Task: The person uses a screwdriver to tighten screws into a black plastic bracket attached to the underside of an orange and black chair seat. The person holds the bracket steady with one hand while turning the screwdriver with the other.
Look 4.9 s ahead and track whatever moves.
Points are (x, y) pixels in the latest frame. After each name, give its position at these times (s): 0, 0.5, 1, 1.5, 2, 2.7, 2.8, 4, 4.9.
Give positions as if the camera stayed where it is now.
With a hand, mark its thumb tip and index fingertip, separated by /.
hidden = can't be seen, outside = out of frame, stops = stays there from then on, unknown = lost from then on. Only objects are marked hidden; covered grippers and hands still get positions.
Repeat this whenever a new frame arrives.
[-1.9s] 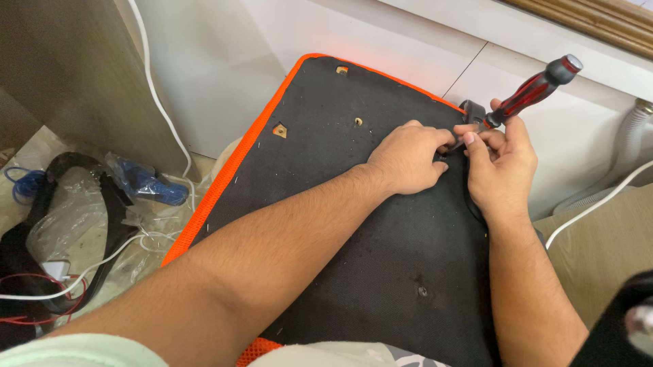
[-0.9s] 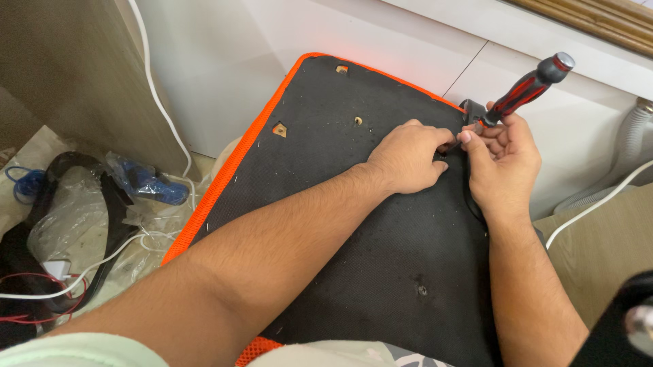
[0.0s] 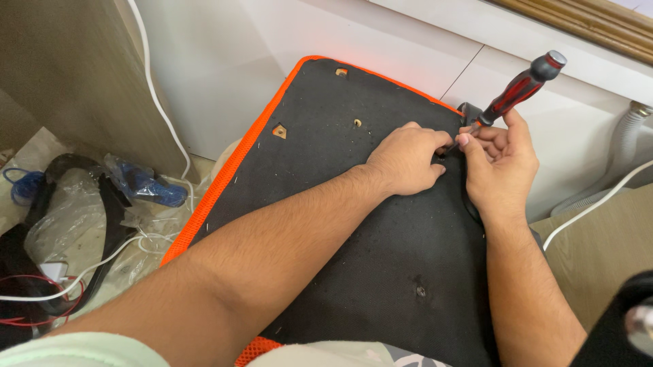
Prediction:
right hand: (465, 139)/(497, 104) (470, 134)/(494, 104) (464, 135)/(489, 114) (463, 131)/(478, 109) (462, 133)/(481, 104) (463, 133)/(489, 103) (463, 131)/(487, 101) (462, 136)/(487, 114) (466, 133)/(487, 106)

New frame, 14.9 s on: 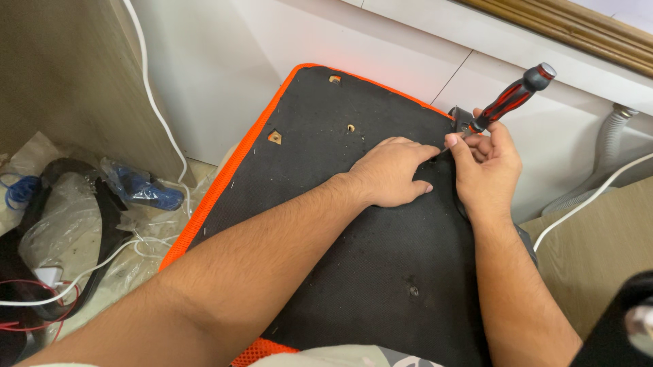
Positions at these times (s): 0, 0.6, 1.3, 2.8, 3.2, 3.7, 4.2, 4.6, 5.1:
red and black screwdriver: (494, 111) (493, 107) (486, 108) (479, 103) (470, 98) (475, 103) stops
right hand: (452, 140)/(474, 114) (453, 136)/(474, 118) (452, 137)/(484, 114) (444, 136)/(446, 132) (437, 137)/(441, 131) (439, 138)/(444, 136) (441, 139)/(443, 133) (443, 137)/(446, 129) (439, 139)/(445, 136)

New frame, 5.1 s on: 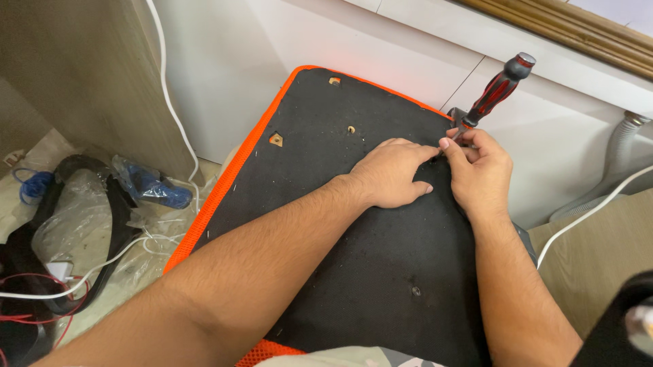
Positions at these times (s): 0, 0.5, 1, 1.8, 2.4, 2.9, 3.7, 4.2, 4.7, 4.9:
red and black screwdriver: (484, 105) (489, 108) (491, 111) (488, 115) (496, 111) (491, 112) (496, 112) (488, 109) (494, 112) (499, 116)
right hand: (446, 144)/(451, 141) (449, 143)/(456, 132) (449, 142)/(458, 129) (449, 144)/(454, 134) (456, 143)/(460, 132) stops

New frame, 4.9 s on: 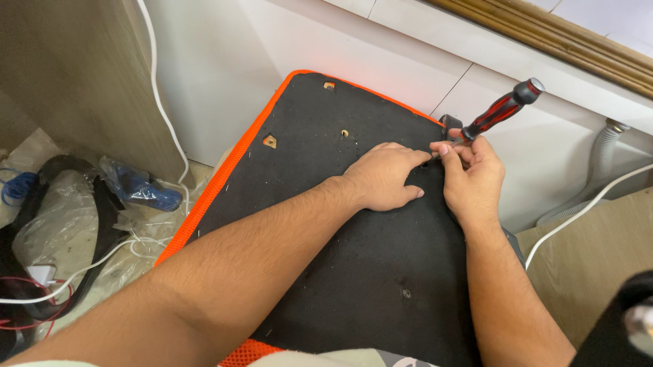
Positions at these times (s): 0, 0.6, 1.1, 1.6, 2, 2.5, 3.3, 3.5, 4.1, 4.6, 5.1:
right hand: (444, 145)/(449, 134) (446, 147)/(455, 132) (438, 144)/(444, 146) (435, 146)/(440, 147) (434, 146)/(441, 146) (436, 146)/(444, 137) (440, 145)/(447, 139) (445, 146)/(456, 129) (445, 146)/(460, 133) (448, 145)/(463, 129) (446, 145)/(463, 122)

